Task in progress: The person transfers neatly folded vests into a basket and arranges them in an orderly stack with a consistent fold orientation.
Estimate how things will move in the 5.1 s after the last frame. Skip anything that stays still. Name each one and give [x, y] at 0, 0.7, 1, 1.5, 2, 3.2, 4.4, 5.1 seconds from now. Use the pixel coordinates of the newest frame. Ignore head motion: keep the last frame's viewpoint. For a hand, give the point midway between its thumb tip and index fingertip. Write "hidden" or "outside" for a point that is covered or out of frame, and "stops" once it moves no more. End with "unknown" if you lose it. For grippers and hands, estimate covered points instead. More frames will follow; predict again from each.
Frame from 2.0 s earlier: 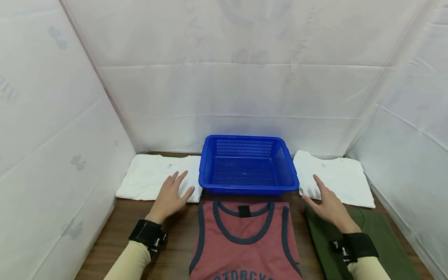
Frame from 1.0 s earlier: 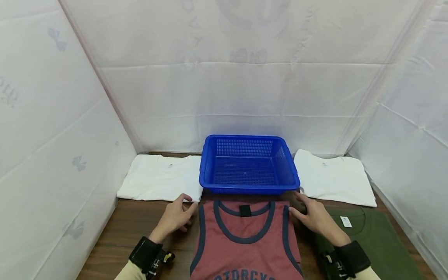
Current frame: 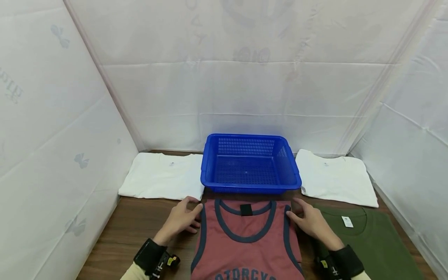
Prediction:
red vest with dark trim: [247, 246] [247, 246] [247, 246] [247, 245] [247, 245] [249, 242] [247, 235] [249, 228]
left hand: [195, 204] [196, 205] [196, 205] [199, 210] [203, 211] [207, 210] [194, 203] [194, 195]
right hand: [285, 206] [279, 208] [280, 208] [281, 208] [280, 211] [279, 206] [286, 201] [293, 193]

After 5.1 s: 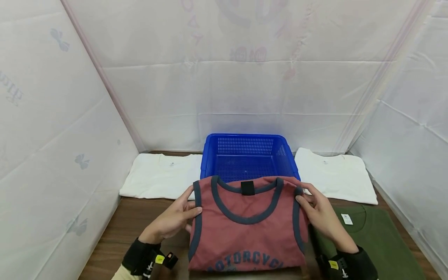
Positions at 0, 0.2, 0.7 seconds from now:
red vest with dark trim: [248, 226] [248, 219] [249, 201]
left hand: [194, 194] [194, 190] [195, 173]
right hand: [292, 190] [294, 186] [294, 169]

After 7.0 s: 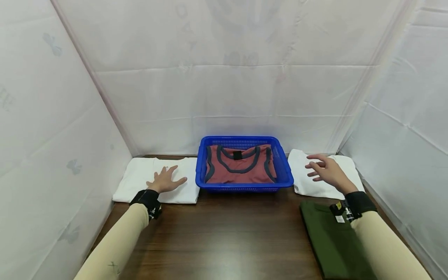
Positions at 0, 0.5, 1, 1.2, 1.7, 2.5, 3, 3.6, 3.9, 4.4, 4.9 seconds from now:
folded white vest: [158, 180] [158, 181] [157, 184] [157, 188] [157, 200] [155, 214] [156, 214] [156, 215] [157, 215] [158, 218] [159, 220]
left hand: [175, 173] [173, 181] [174, 186] [174, 190] [174, 202] [172, 217] [143, 187] [141, 190] [141, 192] [145, 196] [148, 200]
right hand: [304, 160] [307, 170] [305, 174] [305, 175] [305, 176] [304, 176] [303, 177] [303, 181] stops

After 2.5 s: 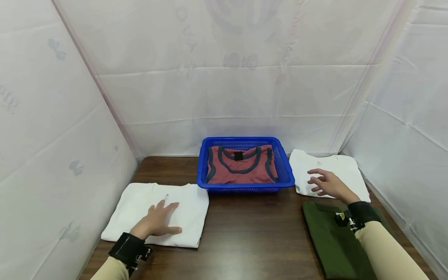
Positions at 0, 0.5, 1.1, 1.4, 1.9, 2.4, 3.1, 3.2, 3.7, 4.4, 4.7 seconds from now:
folded white vest: [158, 214] [158, 214] [158, 215] [159, 215] [160, 218] [161, 220] [160, 220] [160, 220] [161, 221] [162, 225] [161, 226]
left hand: [173, 217] [145, 187] [144, 190] [144, 192] [148, 196] [151, 201] [151, 196] [158, 197] [167, 204] [162, 201] [141, 200]

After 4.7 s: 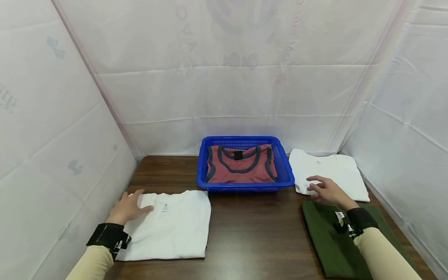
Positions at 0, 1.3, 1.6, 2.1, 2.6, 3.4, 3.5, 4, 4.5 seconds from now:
folded white vest: [161, 226] [164, 226] [162, 226] [162, 225] [162, 227] [163, 232] [164, 232] [177, 233] [194, 231]
left hand: [141, 199] [143, 202] [137, 202] [144, 201] [149, 199] [170, 211] [171, 212] [185, 210] [200, 208]
right hand: [303, 184] [300, 187] [300, 187] [300, 188] [299, 187] [299, 188] [299, 188] [296, 186] [286, 195]

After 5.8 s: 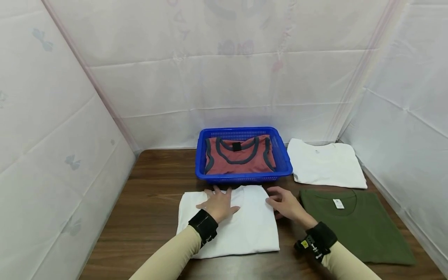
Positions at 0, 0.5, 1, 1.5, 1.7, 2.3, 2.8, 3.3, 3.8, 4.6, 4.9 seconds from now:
folded white vest: [227, 222] [226, 222] [226, 222] [226, 222] [227, 222] [231, 223] [239, 222] [245, 221] [248, 220] stops
left hand: [230, 199] [202, 187] [172, 195] [178, 196] [179, 196] [186, 196] [190, 195] [200, 197] [206, 199] [205, 208] [205, 206]
right hand: [261, 196] [262, 195] [264, 194] [262, 196] [259, 196] [261, 196] [267, 197] [270, 198] [271, 196] [276, 194] [278, 195]

